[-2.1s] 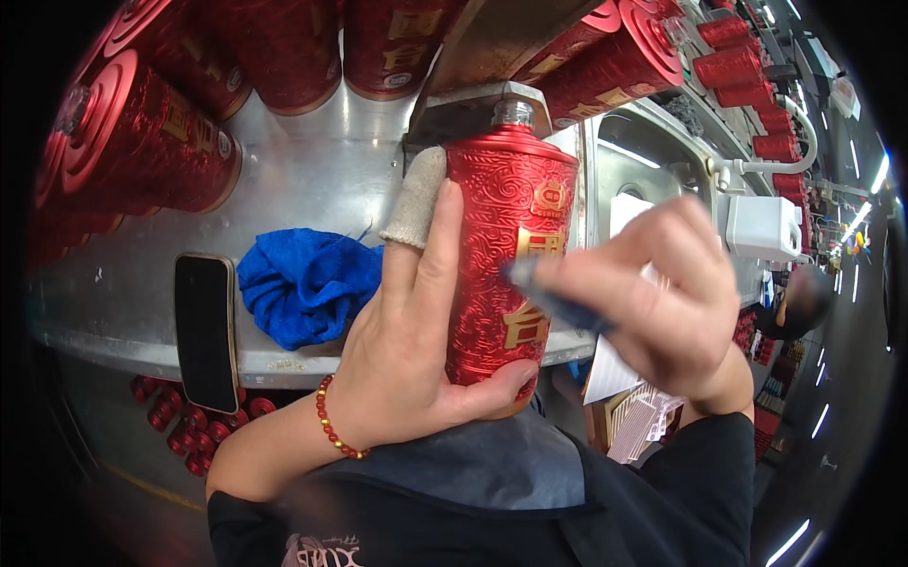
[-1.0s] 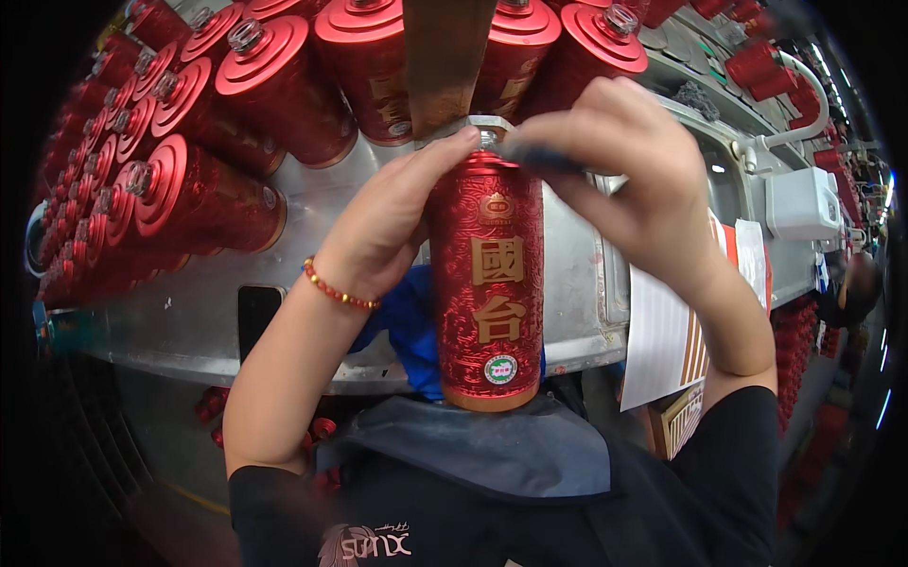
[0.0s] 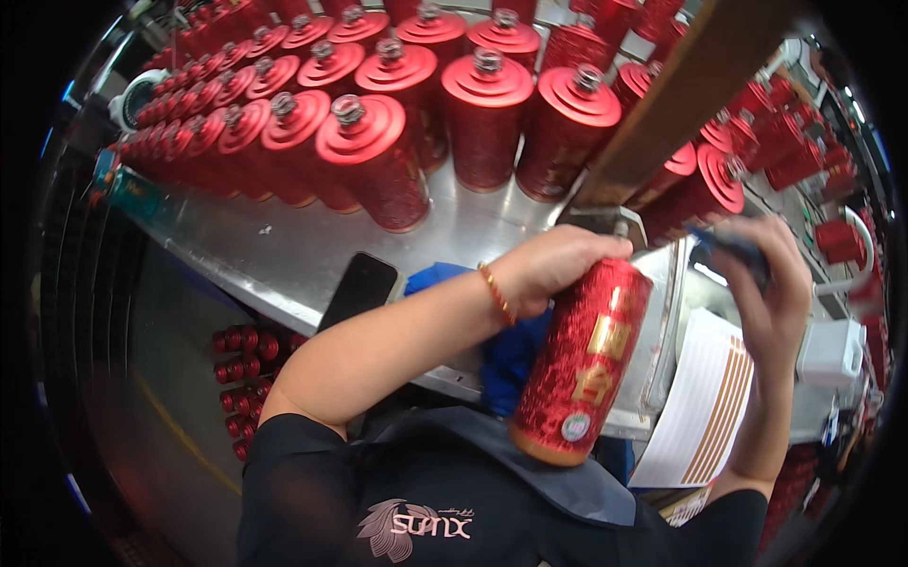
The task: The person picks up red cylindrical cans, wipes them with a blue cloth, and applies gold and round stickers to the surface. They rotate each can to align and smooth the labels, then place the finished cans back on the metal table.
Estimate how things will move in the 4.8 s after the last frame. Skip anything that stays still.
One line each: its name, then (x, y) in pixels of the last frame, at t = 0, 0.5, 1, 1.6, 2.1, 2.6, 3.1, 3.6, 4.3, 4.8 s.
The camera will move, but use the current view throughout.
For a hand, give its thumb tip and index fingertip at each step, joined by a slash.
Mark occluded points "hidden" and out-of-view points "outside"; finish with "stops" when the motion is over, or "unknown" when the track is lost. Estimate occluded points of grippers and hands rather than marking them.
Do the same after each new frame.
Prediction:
red embossed bottle with gold characters: (582, 354) (466, 181) (455, 181) stops
plain red embossed bottle: hidden hidden (716, 86) (719, 62) (713, 419) (567, 337) (576, 325) (585, 327) stops
small blue scraper card: (735, 252) (794, 214) (758, 106) (758, 87) (844, 402) (642, 359) (742, 337) (752, 341) (738, 531) (685, 512)
gold sticker strip: hidden hidden hidden hidden hidden hidden (716, 414) (718, 394) (703, 480) (628, 451)
left hand: (628, 244)/(632, 270) (489, 137)/(485, 105) (481, 178)/(419, 76) (485, 346)/(476, 267) (687, 496)/(728, 297) (603, 328)/(588, 277) (586, 357)/(545, 244) (548, 434)/(535, 307) (634, 510)/(645, 489) (584, 489)/(596, 475)
right hand: (715, 260)/(723, 228) (794, 205)/(805, 162) (739, 46)/(739, 73) (747, 31)/(758, 38) (832, 320)/(810, 303) (607, 302)/(600, 261) (717, 298)/(715, 280) (741, 311)/(744, 309) (769, 480)/(764, 483) (583, 512)/(603, 438)

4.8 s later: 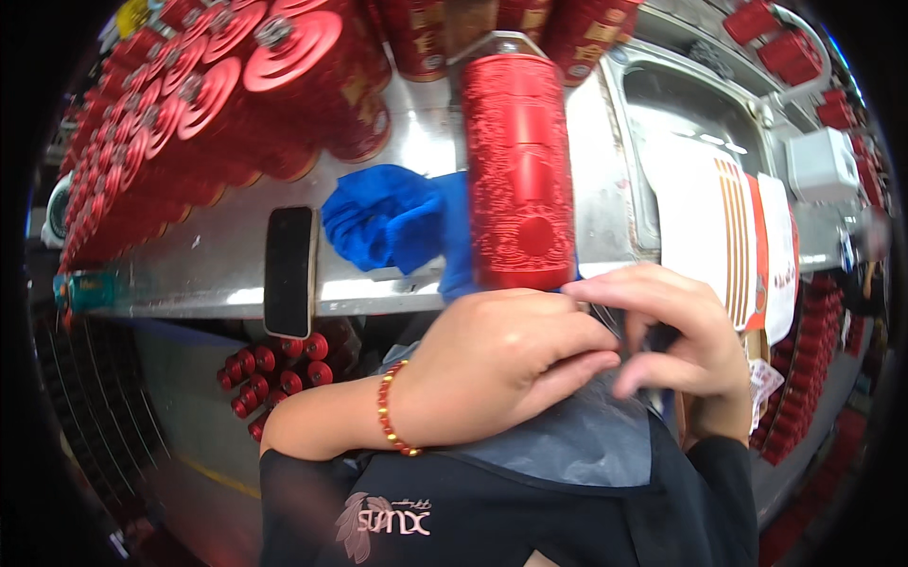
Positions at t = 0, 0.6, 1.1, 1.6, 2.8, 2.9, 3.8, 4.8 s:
plain red embossed bottle: (518, 170) (518, 170) (518, 170) (518, 170) (520, 178) (520, 178) (526, 173) (540, 172)
small blue scraper card: (734, 365) (638, 347) (640, 335) (638, 337) (631, 340) (631, 340) (619, 324) (623, 317)
gold sticker strip: (635, 307) (529, 295) (539, 292) (536, 293) (531, 294) (531, 294) (541, 293) (551, 285)
left hand: (594, 367)/(603, 343) (507, 291)/(495, 286) (506, 290)/(490, 285) (510, 285)/(490, 284) (505, 280)/(484, 283) (506, 281)/(484, 282) (486, 276)/(471, 280) (544, 310)/(481, 169)
right hand: (605, 397)/(591, 292) (568, 293)/(587, 293) (582, 285)/(608, 294) (572, 289)/(608, 291) (567, 285)/(602, 292) (566, 285)/(602, 291) (570, 281)/(599, 279) (588, 275)/(606, 276)

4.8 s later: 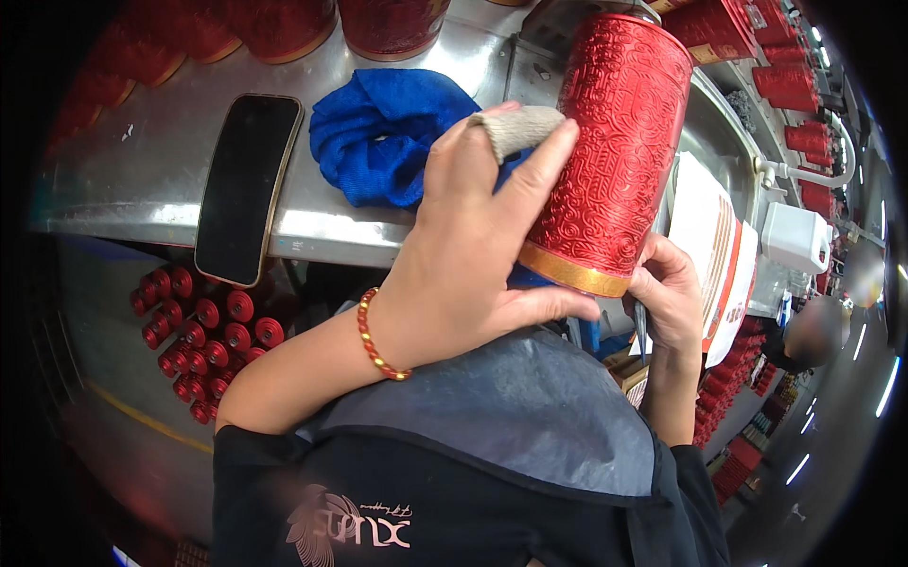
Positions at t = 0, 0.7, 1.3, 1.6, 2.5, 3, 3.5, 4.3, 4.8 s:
plain red embossed bottle: (610, 153) (613, 153) (613, 154) (611, 155) (609, 149) (613, 152) (610, 150) (604, 151) (583, 151)
gold sticker strip: (573, 274) (593, 281) (585, 277) (591, 277) (576, 268) (614, 280) (597, 283) (583, 281) (563, 277)
left hand: (579, 305)/(578, 129) (553, 267)/(534, 143) (511, 260)/(499, 223) (544, 285)/(514, 255) (501, 249)/(495, 239) (540, 320)/(576, 288) (517, 321)/(561, 298) (574, 275)/(620, 156) (547, 270)/(535, 140)

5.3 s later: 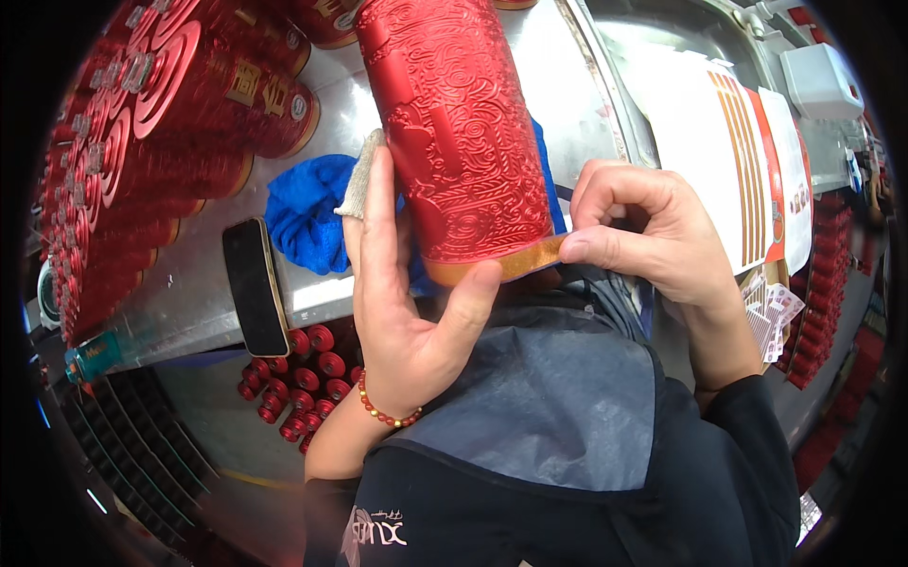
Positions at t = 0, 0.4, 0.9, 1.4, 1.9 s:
small blue scraper card: (634, 293) (638, 295) (618, 287) (634, 288) (616, 283)
gold sticker strip: (511, 264) (513, 262) (497, 267) stops
left hand: (495, 263)/(378, 148) (491, 252)/(378, 144) (543, 279)/(398, 132) (505, 296)/(373, 158) (521, 305)/(549, 284)
right hand: (560, 255)/(592, 250) (559, 248)/(589, 246) (542, 246)/(565, 240) (545, 242)/(570, 244) (539, 247)/(559, 239)

